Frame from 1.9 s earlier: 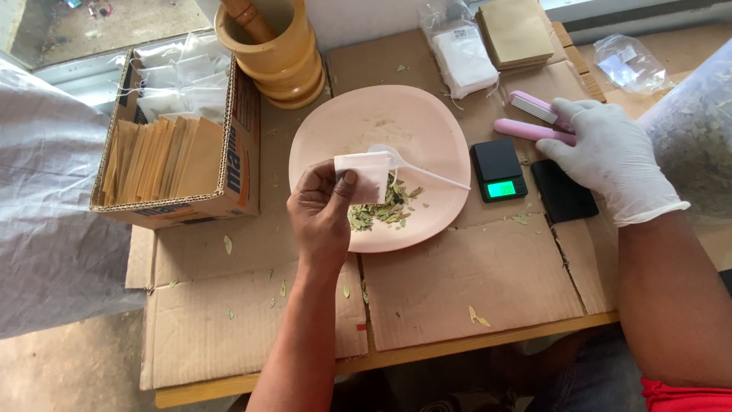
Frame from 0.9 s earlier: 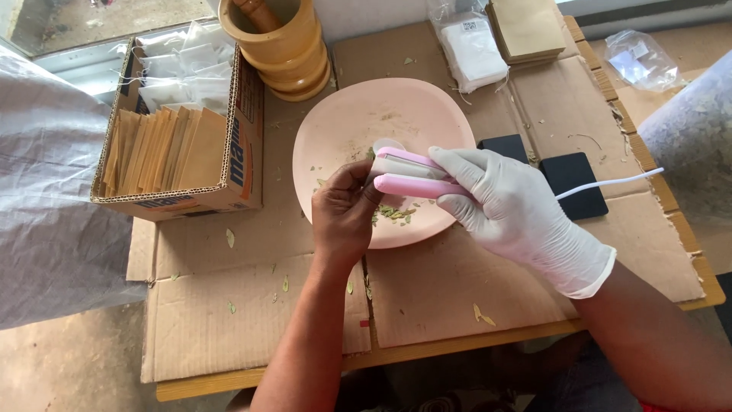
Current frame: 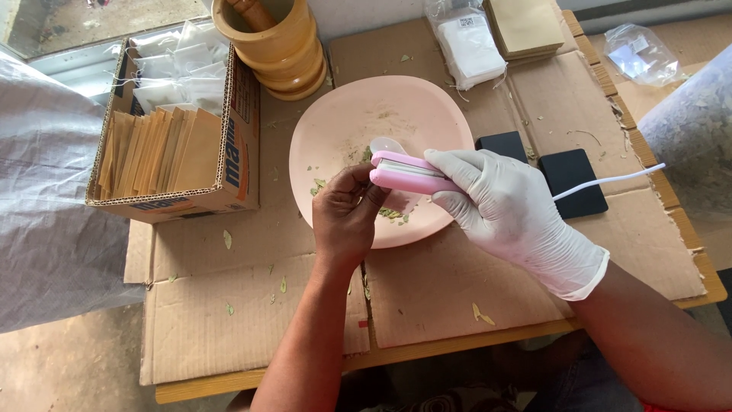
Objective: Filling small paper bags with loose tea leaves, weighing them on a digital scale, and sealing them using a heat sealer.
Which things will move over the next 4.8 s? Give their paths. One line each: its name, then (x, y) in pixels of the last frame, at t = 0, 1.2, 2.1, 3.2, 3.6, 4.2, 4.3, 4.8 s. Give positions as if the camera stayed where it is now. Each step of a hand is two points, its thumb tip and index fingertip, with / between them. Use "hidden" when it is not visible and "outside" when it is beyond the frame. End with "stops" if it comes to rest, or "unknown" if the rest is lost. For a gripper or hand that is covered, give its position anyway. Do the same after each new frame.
white filled tea bag: (398, 199) (402, 197) (411, 204) (412, 193) stops
pink heat sealer iron: (447, 180) (450, 181) (456, 192) (467, 179) stops
left hand: (387, 181)/(387, 167) (388, 184)/(383, 168) (402, 200)/(395, 171) (411, 203)/(410, 178) (411, 202)/(406, 193) stops
right hand: (436, 193)/(429, 150) (439, 184)/(432, 155) (424, 202)/(428, 168) (440, 183)/(445, 167) (439, 184)/(448, 165) (440, 185)/(446, 165) (438, 185)/(447, 167) (437, 186)/(448, 171)

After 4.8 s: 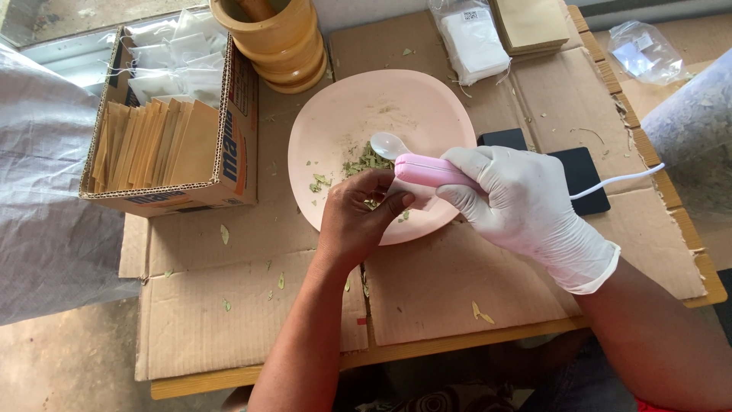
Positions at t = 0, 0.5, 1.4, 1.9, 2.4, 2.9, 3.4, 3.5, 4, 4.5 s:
right hand: (439, 183)/(450, 168) (437, 183)/(450, 166) (442, 184)/(442, 165) (434, 197)/(445, 177) (431, 189)/(439, 167) stops

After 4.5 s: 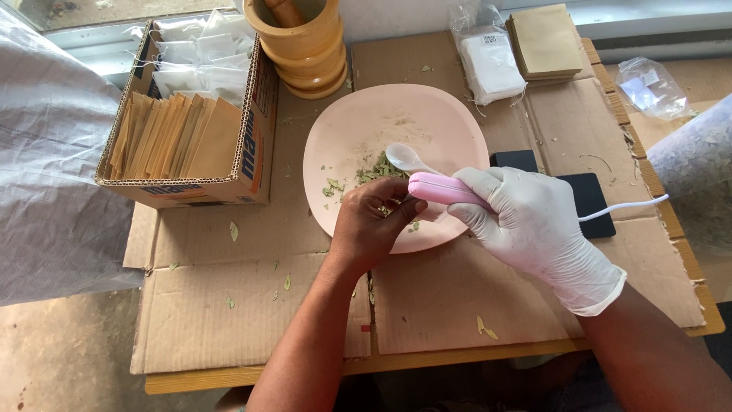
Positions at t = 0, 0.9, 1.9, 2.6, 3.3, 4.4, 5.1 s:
white filled tea bag: (432, 211) (431, 210) (428, 212) (417, 192) (420, 193) (364, 233) (352, 243)
pink heat sealer iron: (475, 195) (471, 196) (474, 194) (575, 142) (591, 143) stops
left hand: (427, 202)/(423, 191) (429, 202)/(425, 193) (425, 199)/(423, 194) (404, 188)/(406, 185) (407, 189)/(407, 188) (352, 217)/(351, 212) (340, 231)/(333, 218)
right hand: (450, 200)/(453, 181) (451, 201)/(452, 180) (448, 207)/(457, 173) (548, 140)/(574, 137) (465, 185)/(460, 153) (441, 200)/(430, 189) (539, 94)/(538, 82)

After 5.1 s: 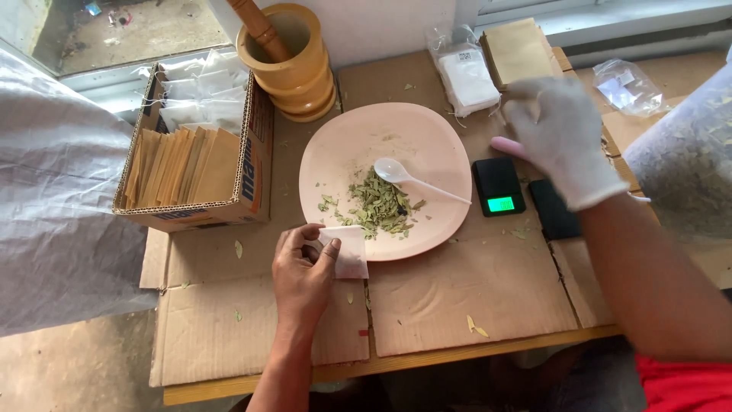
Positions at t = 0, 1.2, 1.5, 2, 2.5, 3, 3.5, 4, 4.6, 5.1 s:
brown paper envelope: (519, 50) (507, 44) (401, 123) (362, 164) (358, 169) (357, 173) (358, 174) (358, 175) (358, 174) (355, 165)
left hand: (335, 242)/(327, 230) (311, 224)/(307, 213) (332, 198)/(317, 176) (362, 165)/(352, 158) (353, 168)/(345, 155) (353, 168)/(345, 152) (354, 170)/(346, 151) (356, 170)/(347, 151) (366, 172)/(351, 153) (347, 171)/(347, 176)
right hand: (509, 105)/(508, 93) (538, 38)/(531, 30) (441, 117)/(433, 107) (377, 152)/(372, 147) (379, 171)/(371, 166) (374, 182)/(367, 172) (371, 185)/(362, 174) (373, 186)/(365, 177) (375, 178)/(368, 173) (399, 154)/(385, 157)

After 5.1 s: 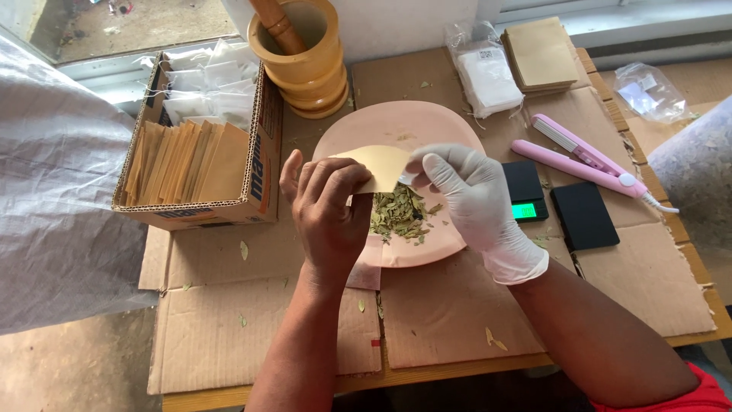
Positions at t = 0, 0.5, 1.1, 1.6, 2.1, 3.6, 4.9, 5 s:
brown paper envelope: (374, 167) (386, 169) (386, 169) (383, 156) (380, 172) (377, 179) (378, 195) (378, 195)
left hand: (367, 174)/(369, 179) (374, 179)/(383, 188) (373, 183)/(385, 189) (375, 188)/(389, 179) (398, 215)/(391, 140) (380, 181)/(366, 161) stops
right hand: (423, 157)/(408, 160) (416, 172)/(408, 176) (411, 177)/(406, 176) (403, 181)/(400, 173) (398, 191)/(392, 175) (407, 182)/(406, 175) (400, 214)/(393, 191) (400, 213)/(393, 192)

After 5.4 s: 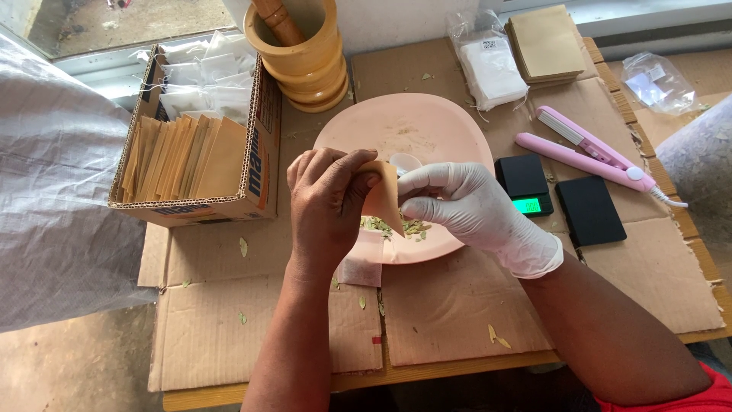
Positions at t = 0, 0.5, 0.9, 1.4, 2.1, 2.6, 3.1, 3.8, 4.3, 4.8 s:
brown paper envelope: (381, 190) (381, 190) (381, 190) (382, 190) (381, 193) (383, 191) (387, 166) (398, 169) (399, 154) (404, 155)
left hand: (380, 173)/(371, 153) (381, 173)/(373, 153) (381, 173)/(375, 152) (382, 173)/(374, 153) (383, 174)/(375, 153) (379, 171)/(373, 152) (378, 171)/(369, 175) (379, 176)/(381, 182) (421, 204)/(405, 169) (422, 212)/(404, 169)
right hand: (398, 211)/(391, 187) (397, 216)/(390, 189) (395, 219)/(390, 188) (392, 220)/(388, 190) (398, 214)/(391, 191) (404, 201)/(395, 183) (418, 158)/(410, 148) (420, 162)/(417, 179) (419, 162)/(416, 171) (419, 168)/(414, 169)

